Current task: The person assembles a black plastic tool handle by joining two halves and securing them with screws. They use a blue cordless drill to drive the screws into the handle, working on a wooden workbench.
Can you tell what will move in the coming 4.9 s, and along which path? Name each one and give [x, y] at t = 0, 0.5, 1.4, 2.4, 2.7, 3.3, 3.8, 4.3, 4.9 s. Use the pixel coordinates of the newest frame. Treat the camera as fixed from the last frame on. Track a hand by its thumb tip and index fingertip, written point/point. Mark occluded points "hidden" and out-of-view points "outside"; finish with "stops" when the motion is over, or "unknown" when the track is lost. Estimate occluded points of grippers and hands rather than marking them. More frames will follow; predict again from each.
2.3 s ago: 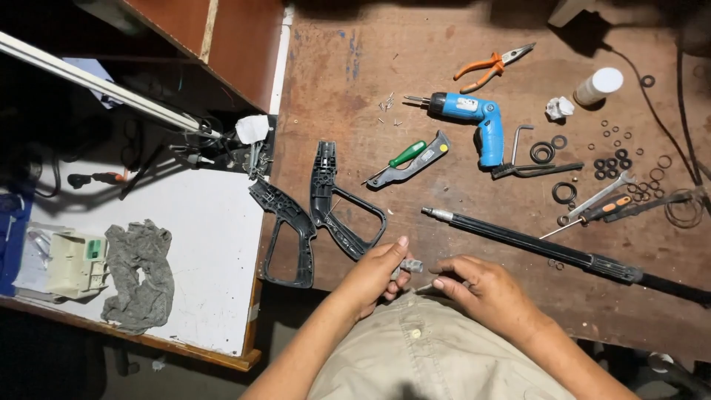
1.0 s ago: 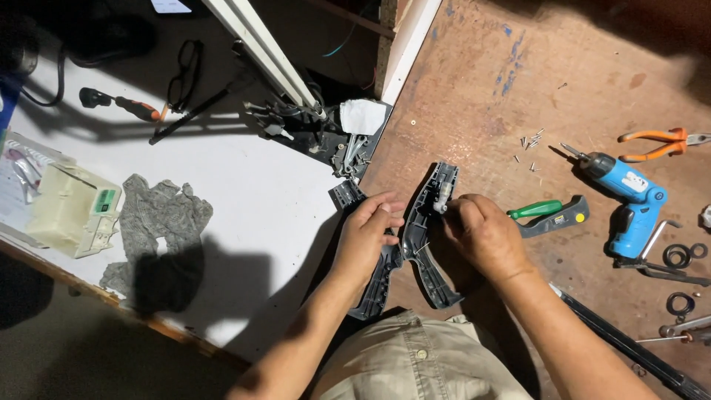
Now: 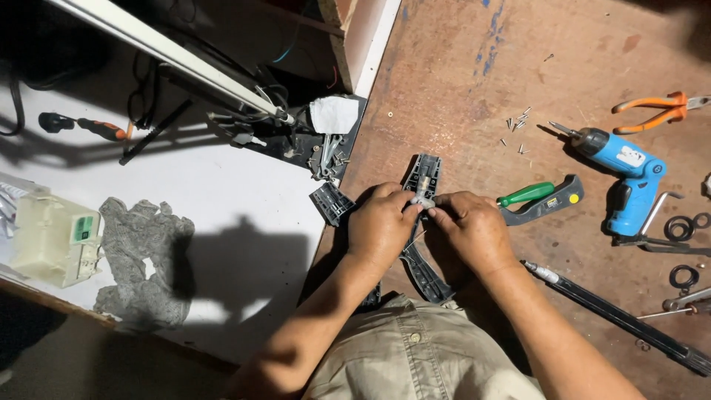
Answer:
dark grey trigger lever with yellow dot: [544, 206] [544, 206] [544, 206] [544, 206] [544, 206] [544, 206] [522, 218] [526, 228] [428, 253]
left hand: [418, 209]/[412, 194] [413, 204]/[412, 200] [420, 196]/[407, 189] [381, 207]/[368, 199] [362, 304]/[356, 296] [366, 302]/[361, 293] [401, 274]/[395, 269] [392, 288]/[386, 280] [388, 283]/[387, 272]
right hand: [430, 212]/[436, 202] [431, 211]/[437, 201] [434, 208]/[437, 204] [467, 217]/[473, 200] [490, 285]/[492, 266] [501, 276]/[509, 256] [548, 222]/[542, 189] [542, 240]/[541, 216] [444, 283]/[449, 257]

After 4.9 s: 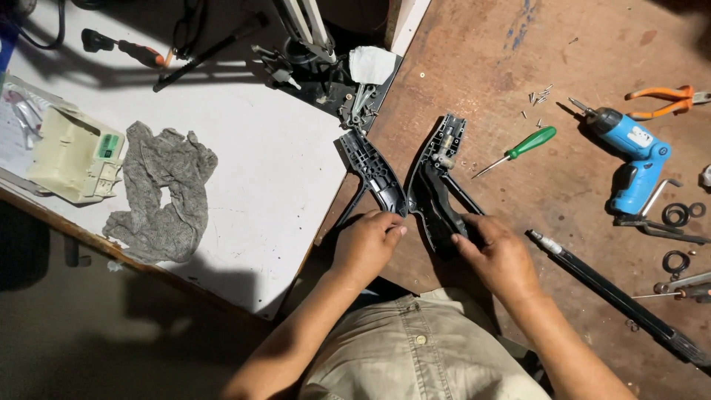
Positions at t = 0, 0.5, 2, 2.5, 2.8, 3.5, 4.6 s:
dark grey trigger lever with yellow dot: [442, 209] [458, 197] [452, 211] [450, 214] [449, 211] [453, 216] [441, 213]
left hand: [403, 229]/[402, 221] [426, 217]/[422, 207] [435, 214]/[436, 205] [425, 223]/[424, 184] [423, 223]/[424, 185] [416, 221]/[430, 212] [416, 220]/[426, 215]
right hand: [455, 238]/[463, 215] [466, 224]/[472, 202] [461, 238]/[469, 213] [451, 240]/[464, 219] [448, 235]/[461, 213] [455, 246]/[467, 224] [437, 239]/[448, 214]

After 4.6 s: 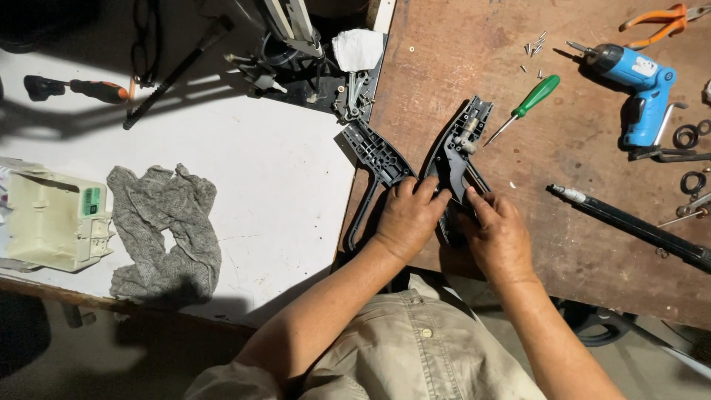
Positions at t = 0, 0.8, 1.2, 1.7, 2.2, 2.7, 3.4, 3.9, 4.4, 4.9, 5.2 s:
black plastic handle half (base shell): [437, 168] [440, 175] [441, 175] [440, 177] [438, 178] [440, 178] [439, 180] [444, 181] [447, 179] [438, 180] [441, 184]
dark grey trigger lever with yellow dot: [457, 189] [455, 195] [453, 195] [455, 199] [453, 202] [456, 203] [457, 205] [456, 208] [460, 211] [460, 217] [463, 221]
left hand: [436, 203]/[446, 196] [434, 204]/[446, 196] [437, 203]/[445, 197] [438, 207]/[445, 196] [434, 209]/[446, 203] [434, 211]/[447, 202] [437, 216]/[444, 203] [440, 221]/[448, 202] [441, 219]/[451, 192] [468, 243]/[472, 212] [468, 247]/[473, 214]
right hand: [461, 216]/[467, 190] [453, 229]/[463, 194] [448, 233]/[460, 193] [443, 229]/[463, 192] [449, 235]/[462, 210] [456, 233]/[457, 225] [455, 240]/[455, 226] [466, 246]/[467, 218] [482, 234]/[473, 222] [490, 243]/[489, 228] [488, 241]/[491, 229]

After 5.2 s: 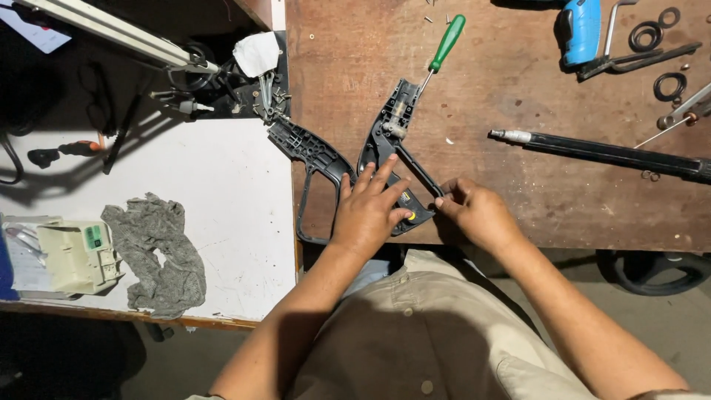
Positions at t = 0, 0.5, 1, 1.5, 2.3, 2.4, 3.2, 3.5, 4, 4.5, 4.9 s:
small grey valve piece: [396, 122] [396, 122] [414, 111] [415, 110] [416, 117] [411, 119] [388, 122] stops
black plastic handle half (base shell): [373, 159] [366, 167] [364, 177] [371, 176] [368, 171] [365, 172] [339, 177] [349, 171] [340, 173] stops
black plastic handle half (cover shell): [328, 162] [328, 162] [328, 162] [328, 162] [328, 162] [328, 162] [328, 162] [328, 162] [328, 162] [340, 168] [371, 186]
dark grey trigger lever with yellow dot: [400, 191] [394, 179] [406, 176] [410, 177] [406, 174] [402, 176] [381, 186] [398, 190] [396, 194] [382, 185] [382, 185]
left hand: [410, 215]/[409, 181] [395, 225]/[378, 216] [412, 203]/[409, 193] [425, 200]/[422, 194] [405, 202]/[405, 204] [403, 202]/[402, 206] [399, 182]/[378, 157] [414, 176]/[384, 129] [415, 173]/[384, 127] [365, 195]/[307, 177] [391, 235]/[323, 189]
right hand: [435, 205]/[441, 192] [409, 209]/[409, 177] [419, 200]/[416, 189] [421, 198]/[419, 191] [425, 193]/[434, 184] [420, 193]/[427, 184] [420, 160]/[429, 156] [405, 128]/[412, 131] [404, 129]/[415, 125] [451, 175]/[448, 175] [413, 246]/[399, 194]

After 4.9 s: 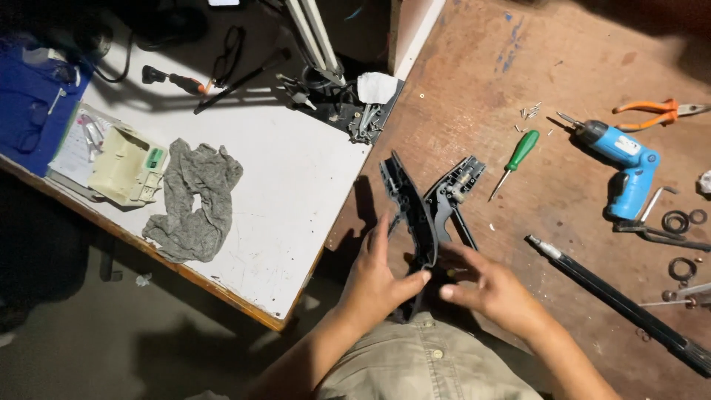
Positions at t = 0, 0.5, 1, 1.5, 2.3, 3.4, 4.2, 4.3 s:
black plastic handle half (base shell): [435, 206] [435, 206] [435, 206] [435, 206] [458, 217] hidden [521, 236] [512, 238]
black plastic handle half (cover shell): [419, 228] [531, 191] [435, 229] [434, 220] [438, 212] [439, 210] [431, 234] [426, 235]
dark grey trigger lever with yellow dot: [442, 226] [442, 226] [442, 226] [442, 226] [455, 248] [453, 243] [477, 253] [471, 255]
left hand: [429, 275]/[387, 211] [516, 238]/[495, 162] [430, 249]/[420, 227] [431, 236]/[418, 212] [448, 223]/[425, 195] [466, 195]/[440, 177] [454, 157]/[426, 177] [420, 165]/[433, 185]
right hand: [440, 293]/[439, 245] [483, 277]/[515, 182] [451, 297]/[474, 232] [430, 287]/[471, 236] [467, 245]/[472, 235] [469, 248]/[474, 234] [476, 292]/[479, 279] [474, 292]/[474, 280]

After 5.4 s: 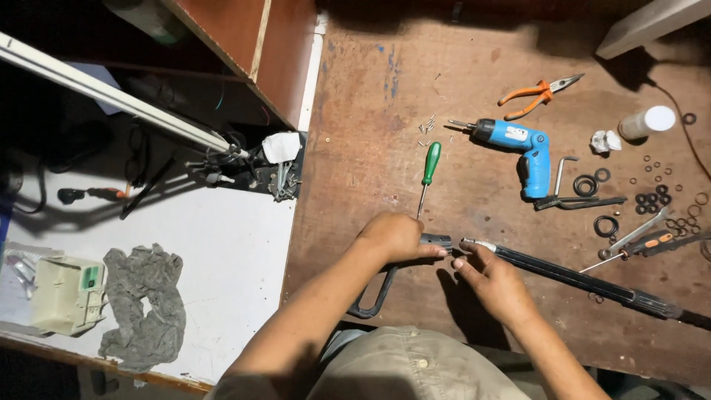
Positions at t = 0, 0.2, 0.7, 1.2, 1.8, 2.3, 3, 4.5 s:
black plastic handle half (cover shell): [396, 256] [394, 252] [380, 248] stops
blue cordless drill: [523, 141] [523, 141] [523, 141] [517, 136] [565, 236] [534, 267] [514, 308] [509, 310]
small silver screw: hidden hidden hidden hidden hidden hidden [434, 239] [452, 248]
left hand: [444, 252]/[415, 240] [437, 250]/[414, 230] [439, 137]/[436, 139] [431, 131]/[428, 127] [407, 151]/[408, 153] [401, 148]/[408, 144] [428, 223]/[432, 236] [450, 241]/[459, 252]
right hand: [453, 262]/[460, 247] [461, 252]/[467, 240] [531, 218]/[549, 211] [511, 156]/[522, 149] [559, 259]/[558, 254] [529, 286]/[536, 276] [508, 339]/[543, 328] [514, 352]/[543, 328]

